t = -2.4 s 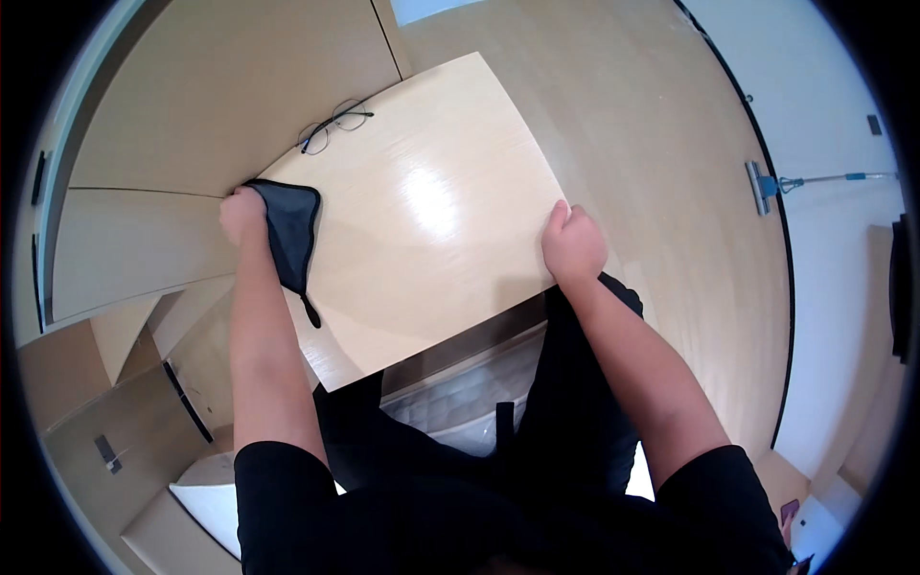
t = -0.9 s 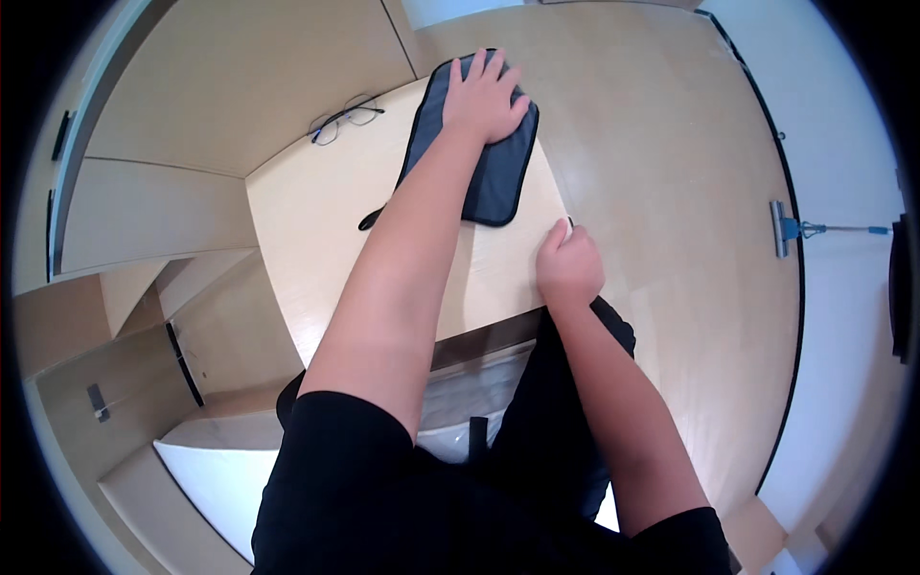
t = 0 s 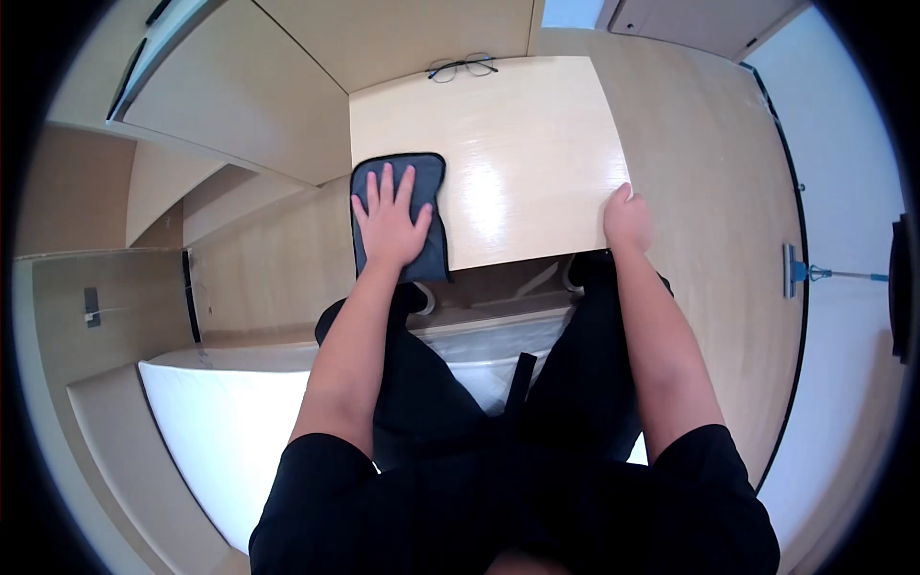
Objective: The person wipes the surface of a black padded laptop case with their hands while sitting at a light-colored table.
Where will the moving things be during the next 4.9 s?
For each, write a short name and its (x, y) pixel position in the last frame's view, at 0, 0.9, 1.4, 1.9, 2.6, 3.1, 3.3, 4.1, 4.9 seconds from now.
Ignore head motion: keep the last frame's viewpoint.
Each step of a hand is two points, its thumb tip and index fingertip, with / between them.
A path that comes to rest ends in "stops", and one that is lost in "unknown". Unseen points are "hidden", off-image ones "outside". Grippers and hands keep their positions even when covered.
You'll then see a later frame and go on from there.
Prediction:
dark gray cloth with black trim: (401, 216) (371, 165) (398, 252) (409, 208) (379, 161) (412, 256) (407, 258) (385, 147) (406, 263)
left hand: (424, 208)/(409, 169) (357, 125)/(335, 148) (400, 240)/(362, 235) (388, 153)/(347, 151) (347, 126)/(340, 145) (377, 235)/(366, 248) (374, 223)/(365, 236) (353, 100)/(349, 115) (374, 235)/(366, 246)

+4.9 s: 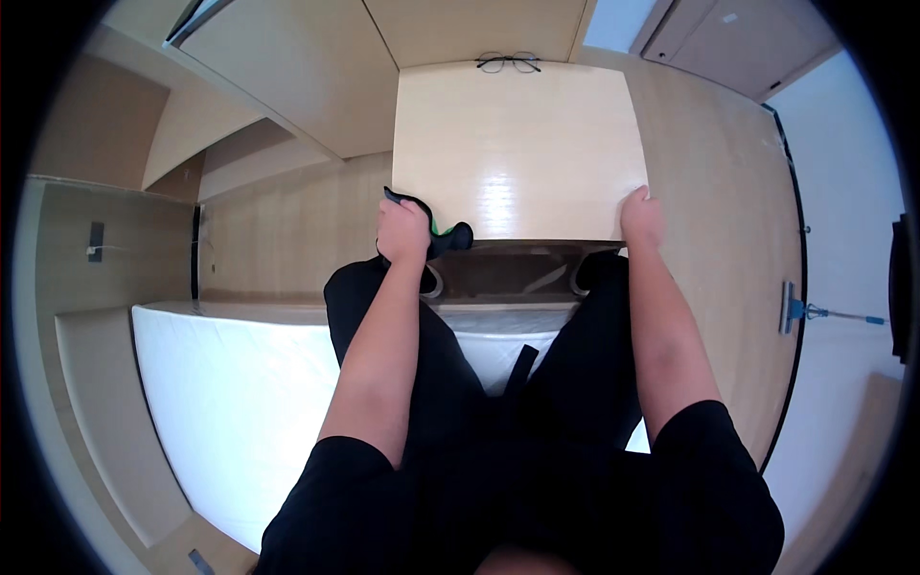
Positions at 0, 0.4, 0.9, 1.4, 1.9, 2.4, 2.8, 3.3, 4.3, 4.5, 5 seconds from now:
dark gray cloth with black trim: (430, 234) (430, 188) (426, 133) (502, 210) (524, 205) (589, 126) (585, 137) (448, 190) (423, 117) (491, 172) (535, 207)
left hand: (404, 201)/(394, 213) (400, 124)/(394, 139) (405, 76)/(391, 89) (541, 203)/(529, 164) (567, 203)/(566, 165) (635, 105)/(626, 77) (618, 134)/(612, 100) (455, 178)/(444, 151) (419, 84)/(396, 81) (531, 160)/(508, 132) (480, 221)/(472, 179)
right hand: (643, 185)/(643, 205) (644, 194)/(644, 214) (645, 203)/(644, 225) (643, 189)/(642, 208) (638, 190)/(640, 208) (631, 201)/(631, 220) (631, 199)/(631, 217) (640, 188)/(640, 207) (635, 196)/(634, 216) (637, 191)/(635, 211) (545, 227)/(555, 188)

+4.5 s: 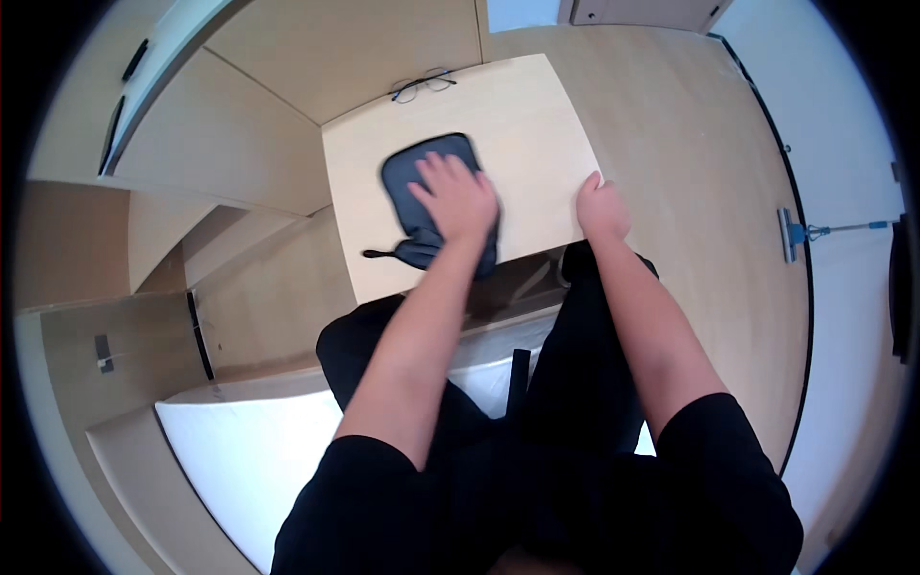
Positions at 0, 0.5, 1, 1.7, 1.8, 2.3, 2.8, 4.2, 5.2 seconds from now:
dark gray cloth with black trim: (440, 201) (489, 229) (509, 198) (565, 98) (564, 104) (536, 202) (428, 200) (553, 145) (527, 201)
left hand: (476, 176)/(445, 155) (440, 256)/(419, 217) (439, 236)/(416, 203) (413, 229)/(386, 198) (412, 228)/(384, 198) (368, 203)/(342, 199) (376, 203)/(360, 218) (422, 208)/(393, 177) (418, 201)/(389, 172)
right hand: (596, 175)/(601, 194) (505, 245)/(502, 204) (481, 203)/(493, 157) (544, 62)/(556, 44) (547, 70)/(562, 51) (518, 203)/(522, 164) (407, 195)/(404, 159) (547, 108)/(556, 96) (503, 216)/(508, 173)

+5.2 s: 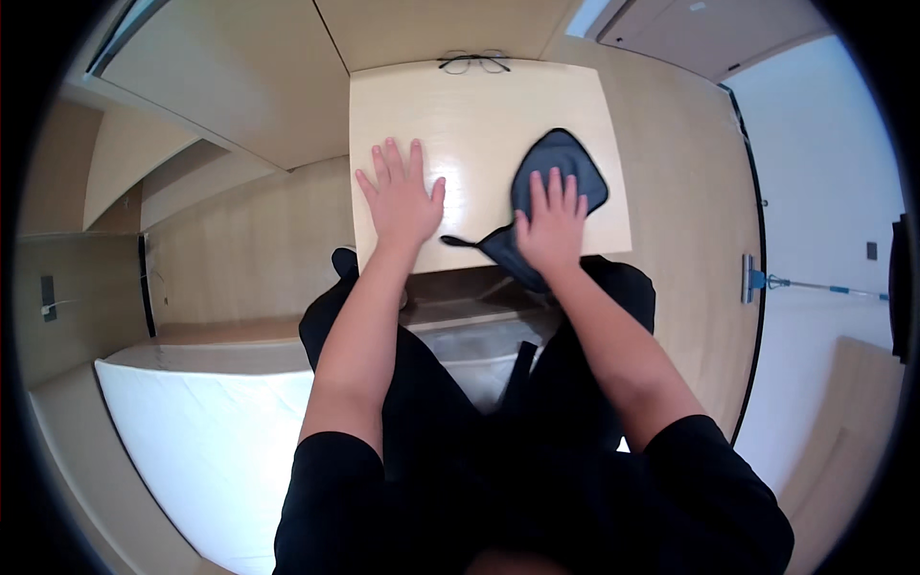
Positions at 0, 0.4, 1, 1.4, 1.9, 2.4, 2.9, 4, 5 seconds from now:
dark gray cloth with black trim: (549, 206) (544, 209) (471, 180) (398, 139) (420, 206) (409, 218) (381, 161) (390, 208) (366, 147)
left hand: (439, 180)/(415, 142) (380, 157)/(357, 137) (321, 153)/(344, 153) (296, 150)/(313, 149) (389, 164)/(403, 191) (443, 231)/(432, 191) (405, 133)/(382, 103) (420, 204)/(392, 168) (371, 112)/(334, 110)
right hand: (520, 215)/(538, 174) (513, 227)/(533, 184) (445, 192)/(439, 141) (363, 137)/(372, 94) (387, 260)/(392, 217) (588, 208)/(595, 190) (527, 178)/(525, 183) (596, 163)/(586, 179) (626, 155)/(593, 143)

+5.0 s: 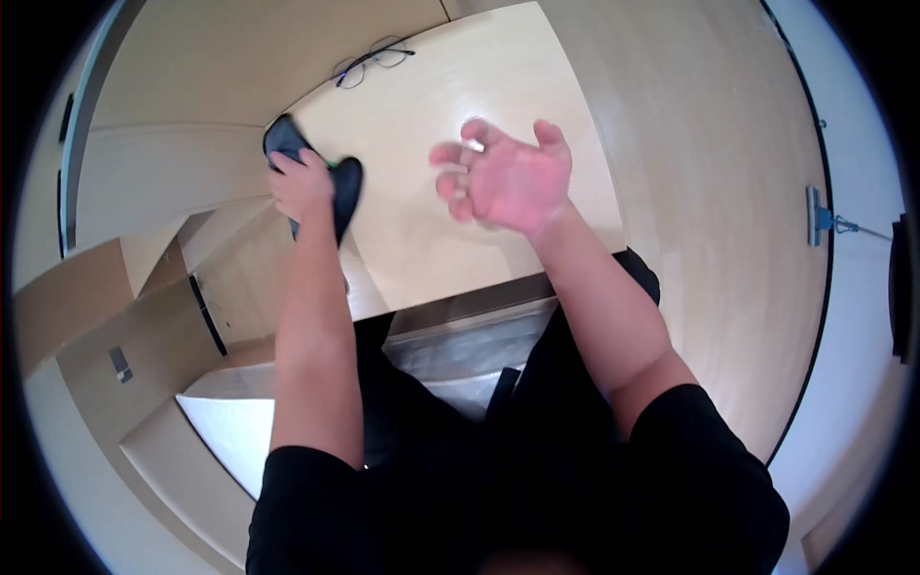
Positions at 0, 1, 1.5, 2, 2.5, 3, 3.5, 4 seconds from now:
dark gray cloth with black trim: (316, 180) (324, 163) (312, 169) (355, 241) (325, 176) (314, 160) (383, 254) (336, 180)
left hand: (303, 149)/(274, 157) (286, 122)/(262, 143) (301, 135)/(270, 140) (383, 235)/(349, 205) (309, 134)/(279, 133) (294, 120)/(269, 137) (418, 250)/(384, 213) (344, 144)/(312, 124)
right hand: (560, 132)/(476, 150) (511, 164)/(514, 185) (534, 158)/(533, 170) (545, 174)/(542, 177) (494, 144)/(510, 166) (539, 110)/(451, 95) (526, 125)/(435, 121) (503, 179)/(501, 189)

